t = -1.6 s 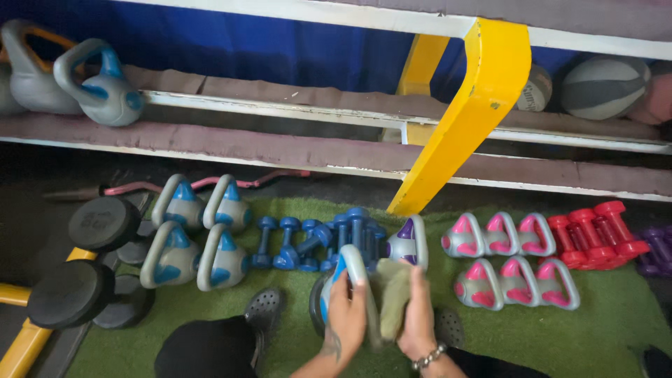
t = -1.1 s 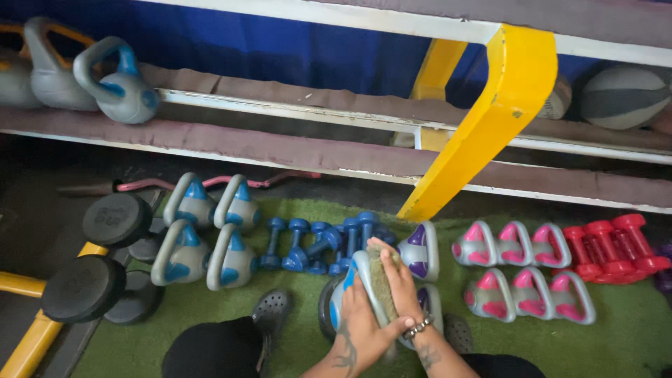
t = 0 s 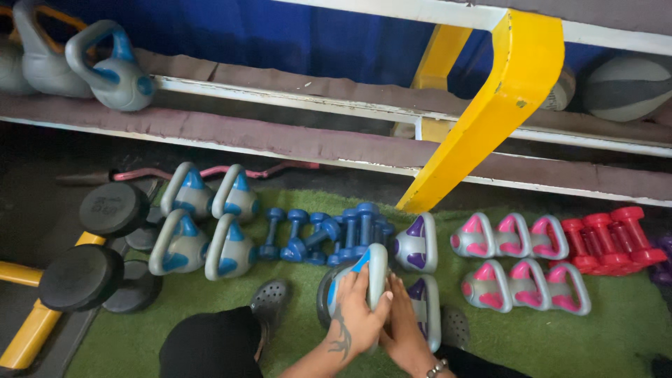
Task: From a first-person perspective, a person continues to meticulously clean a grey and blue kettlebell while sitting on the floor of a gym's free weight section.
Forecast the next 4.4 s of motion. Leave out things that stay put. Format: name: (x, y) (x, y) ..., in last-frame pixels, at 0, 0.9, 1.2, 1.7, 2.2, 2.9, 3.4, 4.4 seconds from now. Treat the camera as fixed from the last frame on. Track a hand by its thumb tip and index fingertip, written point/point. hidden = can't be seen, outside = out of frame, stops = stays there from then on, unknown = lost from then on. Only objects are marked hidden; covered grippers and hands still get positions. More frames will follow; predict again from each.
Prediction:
olive green cleaning cloth: hidden (385, 259) (373, 274) (386, 254) (391, 291) (393, 311) (395, 325) (356, 276)
left hand: (388, 295)/(369, 262) (386, 296)/(367, 263) (389, 307)/(379, 274) (389, 307)/(369, 262) (390, 301)/(368, 263) (391, 305)/(370, 261) (384, 289)/(370, 260) (355, 293)/(363, 298)
right hand: (372, 322)/(389, 280) (389, 240)/(384, 257) (369, 267)/(361, 252) (397, 236)/(375, 239) (387, 302)/(391, 278) (392, 272)/(386, 262) (412, 313)/(392, 328) (355, 259)/(353, 239)

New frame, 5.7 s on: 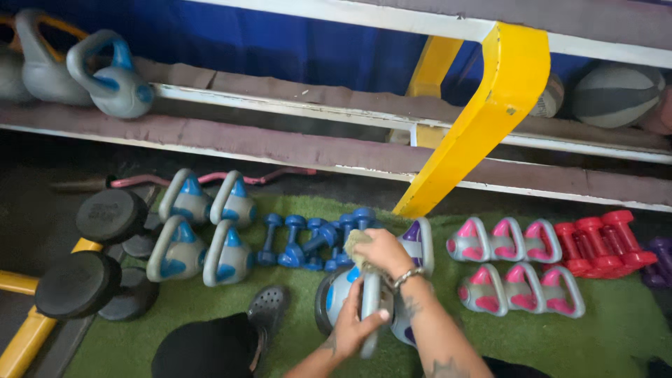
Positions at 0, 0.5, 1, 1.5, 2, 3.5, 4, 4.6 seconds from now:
grey and blue kettlebell: (358, 297) (360, 296) (358, 297) (362, 298) (374, 292) (359, 293) stops
olive green cleaning cloth: (358, 246) (377, 274) (392, 298) (402, 305) (417, 284) (371, 307) (375, 315) (379, 310)
left hand: (386, 312)/(373, 275) (387, 314)/(384, 279) (386, 308)/(383, 276) (402, 290)/(388, 277) (387, 296)/(366, 295) (353, 260)/(337, 281) (365, 263)/(346, 281) (359, 260)/(341, 278)
right hand: (355, 247)/(365, 230) (377, 256)/(371, 265) (402, 281)/(393, 278) (400, 302)/(402, 296) (425, 281)/(436, 272) (365, 324)/(381, 294) (332, 335)/(321, 312) (354, 340)/(341, 316)

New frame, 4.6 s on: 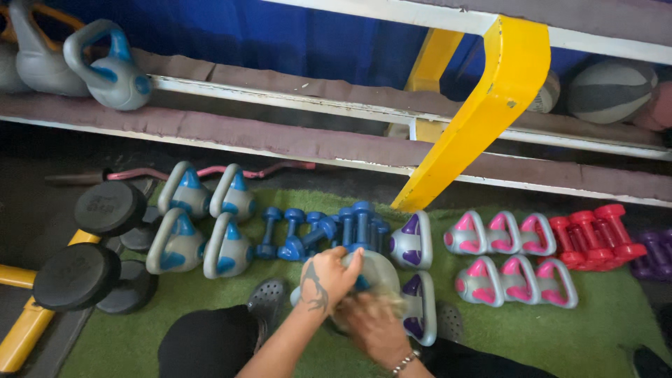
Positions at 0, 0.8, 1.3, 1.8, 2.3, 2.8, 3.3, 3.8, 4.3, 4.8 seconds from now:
grey and blue kettlebell: (363, 281) (367, 301) (365, 310) (366, 295) (362, 286) (362, 292) (368, 299) stops
olive green cleaning cloth: (378, 301) (381, 267) (349, 264) (391, 284) (362, 289) (387, 268) (386, 265) (368, 282) (397, 276) (393, 285)
left hand: (360, 251)/(342, 270) (376, 299)/(353, 303) (376, 313)/(356, 307) (364, 279)/(351, 285) (350, 269)/(341, 284) (355, 266)/(340, 285) (368, 288)/(353, 300) (357, 278)/(349, 295) (356, 267)/(347, 289) (371, 284)/(352, 296)
right hand: (353, 331)/(341, 307) (380, 259)/(376, 257) (351, 270)/(352, 253) (383, 306)/(391, 275) (349, 301)/(365, 260) (385, 278)/(388, 252) (388, 273)/(384, 262) (367, 297)/(360, 271) (395, 287)/(398, 264) (391, 290)/(401, 269)

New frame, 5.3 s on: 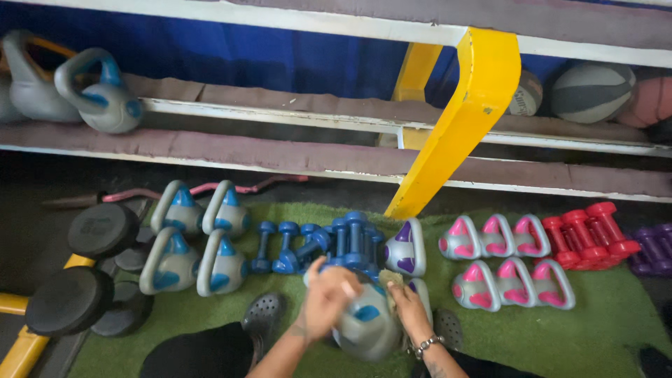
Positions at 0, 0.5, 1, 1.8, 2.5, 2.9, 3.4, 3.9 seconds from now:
grey and blue kettlebell: (363, 318) (358, 319) (360, 297) (371, 315) (353, 295) (354, 299) (353, 296) (358, 306)
olive green cleaning cloth: (391, 286) (405, 340) (406, 310) (385, 272) (383, 295) (383, 283) (381, 282) (378, 271)
left hand: (349, 286)/(358, 295) (335, 290)/(306, 270) (345, 288)/(321, 243) (345, 309)/(360, 266) (322, 282)/(310, 255) (336, 273)/(323, 256) (337, 271)/(326, 254) (346, 279)/(327, 258)
right hand: (391, 283)/(385, 284) (396, 294)/(385, 294) (412, 281)/(407, 284) (384, 273)/(378, 277) (358, 325)/(362, 293) (346, 314)/(330, 281) (352, 324)/(333, 300) (377, 275)/(383, 260)

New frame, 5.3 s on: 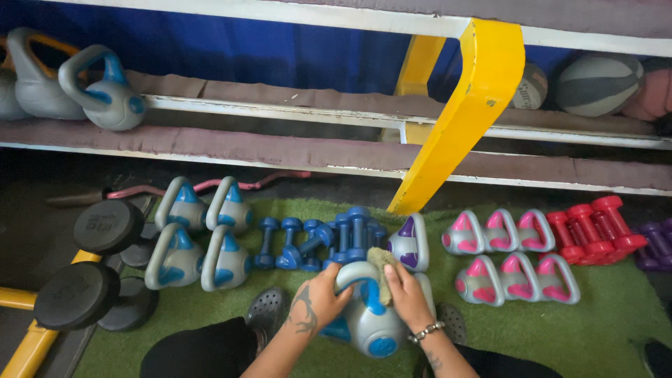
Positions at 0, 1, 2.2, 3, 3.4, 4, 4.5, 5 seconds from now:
grey and blue kettlebell: (370, 313) (366, 314) (370, 301) (352, 307) (360, 311) stops
olive green cleaning cloth: (381, 269) (405, 310) (398, 274) (370, 285) (378, 276) (387, 290) (387, 291) (379, 296)
left hand: (353, 288)/(343, 274) (349, 287)/(346, 281) (351, 280)/(365, 278) (320, 299)/(335, 266) (341, 302)/(357, 259) (363, 285)/(368, 261) (352, 287)/(373, 267) (354, 290)/(376, 272)
right hand: (388, 268)/(382, 258) (400, 281)/(391, 292) (396, 272)/(407, 265) (369, 283)/(373, 266) (378, 274)/(387, 264) (341, 317)/(340, 305) (348, 326)/(346, 312) (371, 301)/(388, 275)

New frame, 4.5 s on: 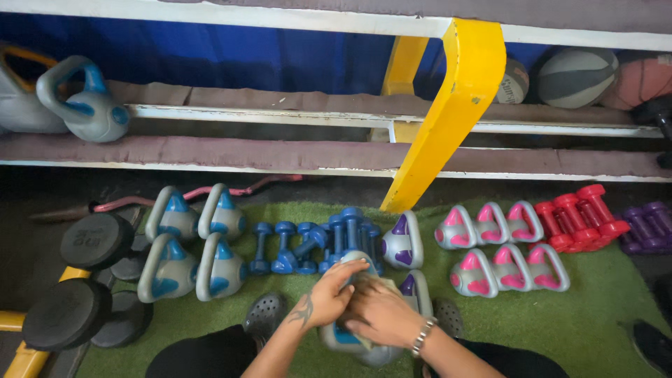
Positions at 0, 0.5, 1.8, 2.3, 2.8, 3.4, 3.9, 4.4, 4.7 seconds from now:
grey and blue kettlebell: (358, 312) (361, 312) (359, 312) (363, 312) (360, 306) (366, 303) (374, 304) (364, 318) (365, 315)
olive green cleaning cloth: (382, 290) (375, 295) (375, 298) (401, 307) (384, 297) (357, 337) (336, 308) (364, 252) (372, 266)
left hand: (348, 288)/(367, 266) (350, 291)/(371, 271) (344, 288)/(361, 268) (348, 289)/(367, 270) (348, 291)/(368, 274) (346, 292)/(368, 275) (331, 262)/(349, 261) (357, 284)/(343, 258) (352, 281)/(342, 257)
right hand: (345, 327)/(343, 313) (367, 301)/(383, 273) (376, 307)/(386, 279) (403, 286)/(392, 282) (350, 334)/(345, 307) (352, 335)/(353, 321) (333, 329)/(334, 282) (361, 256)/(363, 247) (358, 281)/(372, 257)

